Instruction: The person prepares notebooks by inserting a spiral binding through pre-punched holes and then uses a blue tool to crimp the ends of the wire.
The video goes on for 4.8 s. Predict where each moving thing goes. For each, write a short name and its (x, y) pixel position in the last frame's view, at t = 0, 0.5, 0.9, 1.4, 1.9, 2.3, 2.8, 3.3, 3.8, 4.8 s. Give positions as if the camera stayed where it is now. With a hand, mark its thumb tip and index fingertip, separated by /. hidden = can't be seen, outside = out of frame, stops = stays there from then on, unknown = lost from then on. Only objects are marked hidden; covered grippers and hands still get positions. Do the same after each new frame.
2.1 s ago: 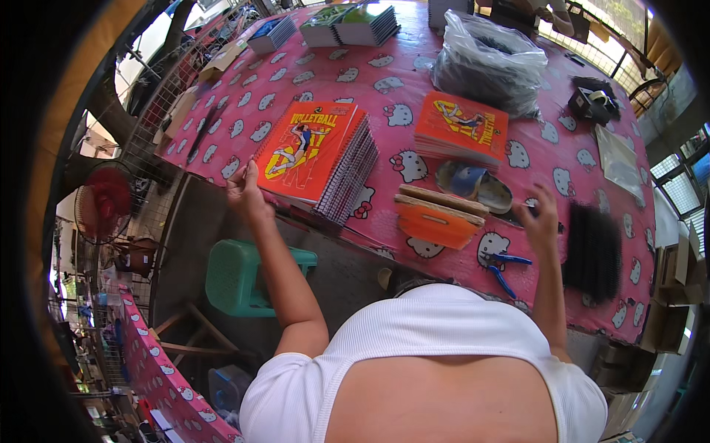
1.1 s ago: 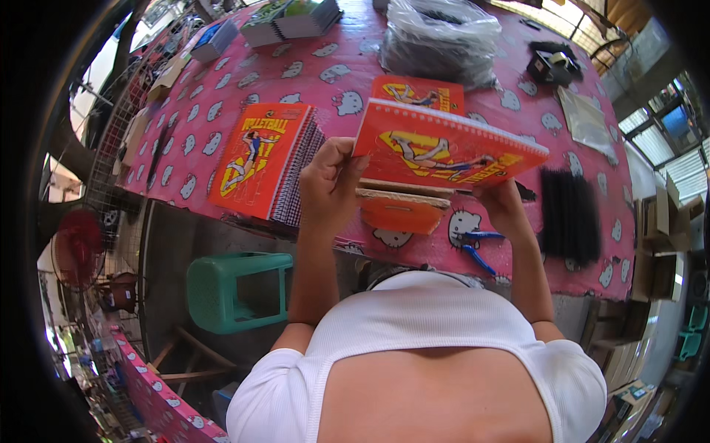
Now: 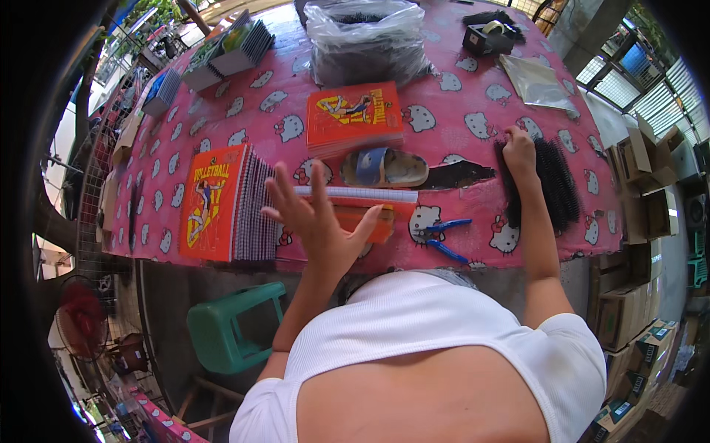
orange volleyball notebook: (361, 199) (323, 193) (322, 198) (325, 204) (322, 204) (318, 204) (345, 207) (350, 202) (332, 202) (359, 206)
blue slide sandal: (384, 168) (384, 168) (384, 168) (384, 168) (384, 168) (384, 168) (384, 168) (384, 168) (409, 180) (382, 150)
black spiral binding coil: hidden (422, 191) (419, 201) (416, 203) (408, 208) (423, 205) (430, 205) (437, 205) (416, 207) (380, 194)
left hand: (374, 208)/(311, 162) (400, 203)/(396, 187) (398, 205)/(393, 197) (390, 211)/(382, 206) (385, 213)/(382, 213) (386, 210)/(383, 209) (388, 206)/(381, 189) (389, 209)/(376, 193) (388, 208)/(372, 197) (339, 202)/(320, 189)
right hand: (503, 136)/(503, 133) (430, 210)/(425, 196) (425, 202)/(418, 197) (409, 209)/(417, 189) (404, 211)/(412, 199) (401, 208)/(409, 199) (439, 230)/(437, 220) (409, 190)/(409, 167) (434, 183)/(424, 157) (382, 181)/(369, 154)

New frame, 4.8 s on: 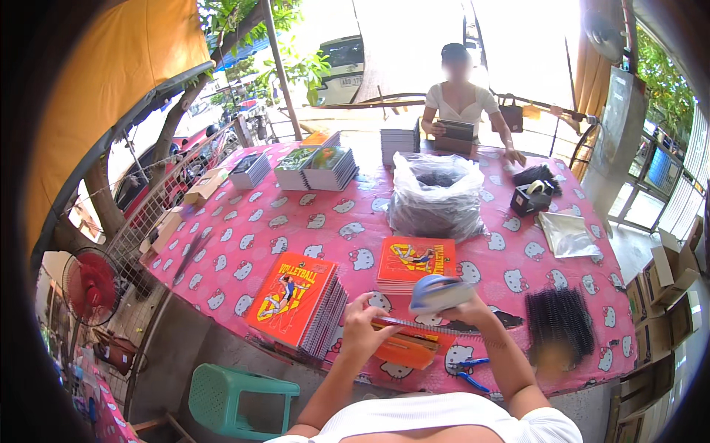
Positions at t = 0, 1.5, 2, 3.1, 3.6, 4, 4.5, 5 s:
orange volleyball notebook: (413, 334) (400, 316) (394, 313) (390, 313) (302, 244) (291, 294) stops
orange volleyball notebook: (417, 259) (417, 259) (417, 259) (417, 259) (417, 259) (417, 259) (417, 259) (431, 260)
blue slide sandal: (442, 295) (447, 316) stops
blue-handled pliers: (469, 372) (469, 372) (473, 363) (477, 360) (484, 363) stops
black spiral binding coil: (433, 328) (403, 309) (425, 325) (419, 318) (335, 293) (321, 309) (318, 302) (318, 302)
left hand: (398, 328)/(386, 313) (368, 306)/(349, 300) (414, 343)/(404, 337) (415, 331)/(412, 321) (220, 316)/(221, 304) (232, 311)/(249, 300) (222, 341)/(216, 325) (420, 339)/(407, 310)
right hand: (436, 319)/(430, 296) (461, 361)/(468, 336) (466, 369)/(471, 352) (471, 360)/(476, 340) (352, 224)/(359, 208) (327, 255)/(326, 251) (450, 250)/(461, 250) (470, 269)/(475, 270)

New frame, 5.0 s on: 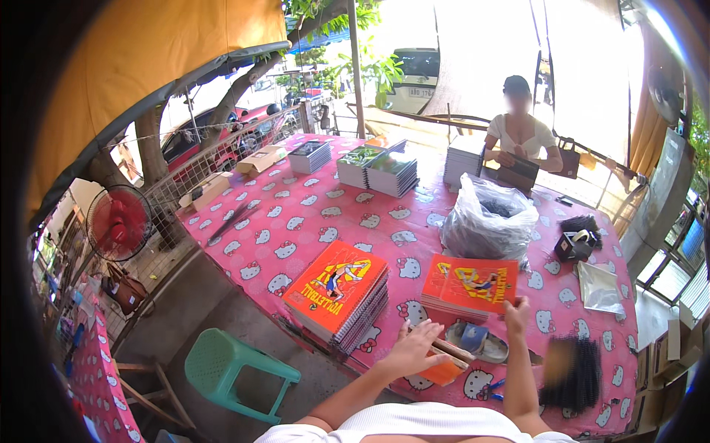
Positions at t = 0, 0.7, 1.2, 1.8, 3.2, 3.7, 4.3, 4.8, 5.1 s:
orange volleyball notebook: (470, 284) (466, 339) (451, 351) (443, 347) (453, 342) (428, 333) (424, 334) stops
black spiral binding coil: hidden hidden hidden hidden (512, 356) (497, 357) (491, 366) (486, 362) (479, 362)
left hand: (444, 357)/(438, 326) (424, 333)/(423, 322) (422, 342)/(412, 313) (408, 319)/(396, 304) (460, 341)/(450, 306) (474, 362)/(473, 352) (471, 362)/(473, 352) (469, 360)/(467, 355) (465, 362)/(465, 357)
right hand: (503, 299)/(506, 302) (482, 362)/(479, 355) (469, 372)/(468, 363) (524, 362)/(534, 349) (508, 360)/(507, 352) (494, 365)/(493, 356) (482, 373)/(486, 363) (479, 364)/(489, 353) (472, 366)/(482, 359)

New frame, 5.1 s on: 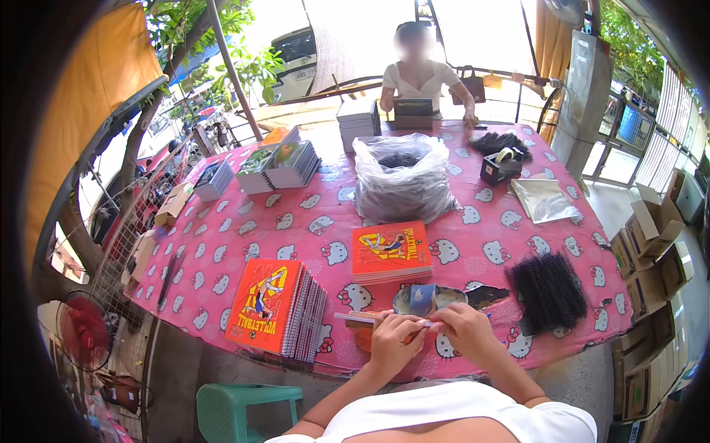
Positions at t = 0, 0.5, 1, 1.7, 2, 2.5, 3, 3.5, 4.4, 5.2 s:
orange volleyball notebook: (372, 320) (388, 317) (385, 317) (377, 320) (378, 316) (400, 317) (394, 317) (391, 319) (417, 316) (404, 318)
blue slide sandal: (429, 300) (429, 300) (427, 299) (502, 290) (438, 299) (413, 288) (410, 272) (369, 283) (467, 267) (467, 267)
black spiral binding coil: (438, 323) (479, 322) (475, 319) (468, 322) (437, 319) (419, 313) (409, 311) (392, 313) (412, 305) (400, 311)
left hand: (424, 329)/(421, 324) (426, 325)/(419, 312) (423, 326)/(411, 317) (425, 327)/(413, 321) (422, 325)/(409, 316) (386, 321)/(371, 311) (369, 313)/(345, 298) (344, 309)/(337, 294) (367, 321)/(359, 305) (325, 63)/(355, 84)
right hand: (434, 329)/(440, 319) (459, 349)/(463, 331) (447, 318)/(448, 293) (472, 301)/(462, 283) (444, 311)/(437, 291) (422, 297)/(415, 277) (404, 295)/(393, 276) (378, 301)/(363, 280) (371, 354)/(372, 305) (432, 98)/(420, 93)

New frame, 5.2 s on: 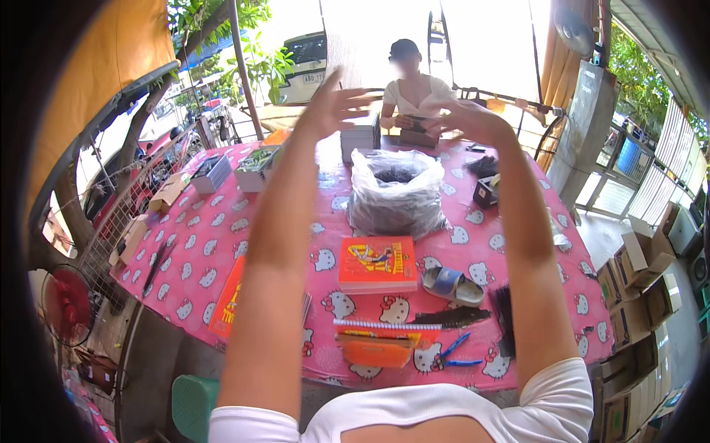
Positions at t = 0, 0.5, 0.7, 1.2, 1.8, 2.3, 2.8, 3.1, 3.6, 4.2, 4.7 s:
orange volleyball notebook: (387, 331) (387, 331) (387, 331) (390, 335) (374, 337) (374, 337) (362, 339) (361, 336) (358, 339) (387, 337) (351, 328)
black spiral binding coil: (387, 324) (387, 324) (387, 324) (391, 331) (373, 332) (373, 332) (361, 331) (354, 331) (356, 336) (387, 330) (391, 332)
left hand: (338, 67)/(364, 92) (399, 177)/(394, 173) (335, 349)/(342, 295) (350, 323)/(344, 310) (319, 358)/(305, 330) unknown
right hand: (440, 116)/(428, 109) (363, 223)/(364, 208) (376, 328)/(368, 289) (355, 369)/(365, 319) (388, 361)/(391, 342) (446, 403)/(436, 399) (379, 337)/(375, 316) (364, 331)/(364, 319) (365, 347)/(373, 328) (425, 374)/(423, 354) (454, 365)/(457, 347)

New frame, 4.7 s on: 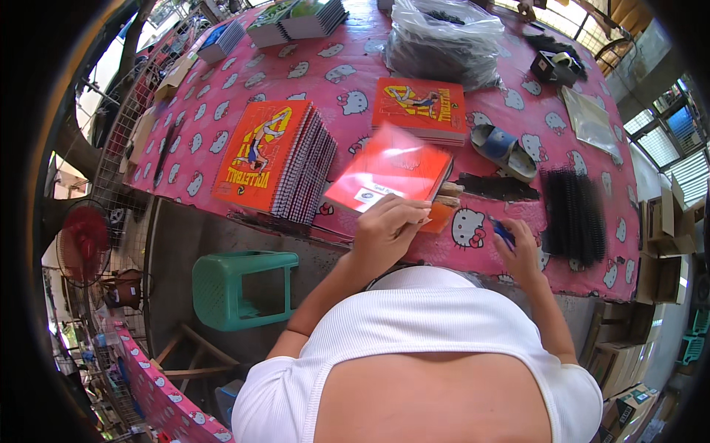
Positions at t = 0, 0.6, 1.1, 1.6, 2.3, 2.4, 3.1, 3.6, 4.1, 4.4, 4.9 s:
orange volleyball notebook: (390, 172) (393, 177) (329, 128) (252, 147) stops
orange volleyball notebook: (419, 105) (419, 105) (419, 105) (419, 105) (429, 149) (445, 177) (413, 191) (414, 188) (397, 181) (400, 178) (404, 176)
blue-handled pliers: (503, 233) (451, 230) (504, 220) (511, 238) stops
black spiral binding coil: (440, 183) (436, 184) (321, 98) (289, 152) stops
black spiral binding coil: hidden hidden hidden hidden hidden hidden hidden hidden hidden (498, 187) (478, 197)
left hand: (425, 220)/(423, 212) (419, 212)/(420, 196) (267, 144)/(258, 161) (213, 173)/(208, 171) (372, 156)/(348, 137) (385, 173)/(373, 160) (364, 173)/(350, 152) (367, 155)/(366, 147) (470, 209)/(480, 180) (471, 200)/(470, 192) (475, 202)/(465, 199)
right hand: (492, 244)/(499, 223) (446, 241)/(456, 212) (497, 231)/(509, 212) (472, 116)/(484, 113) (484, 161)/(489, 162) (483, 181)/(491, 176) (443, 236)/(458, 190) (549, 180)/(561, 175) (564, 174)/(571, 170) (505, 175)/(507, 175) (479, 194)/(481, 190)

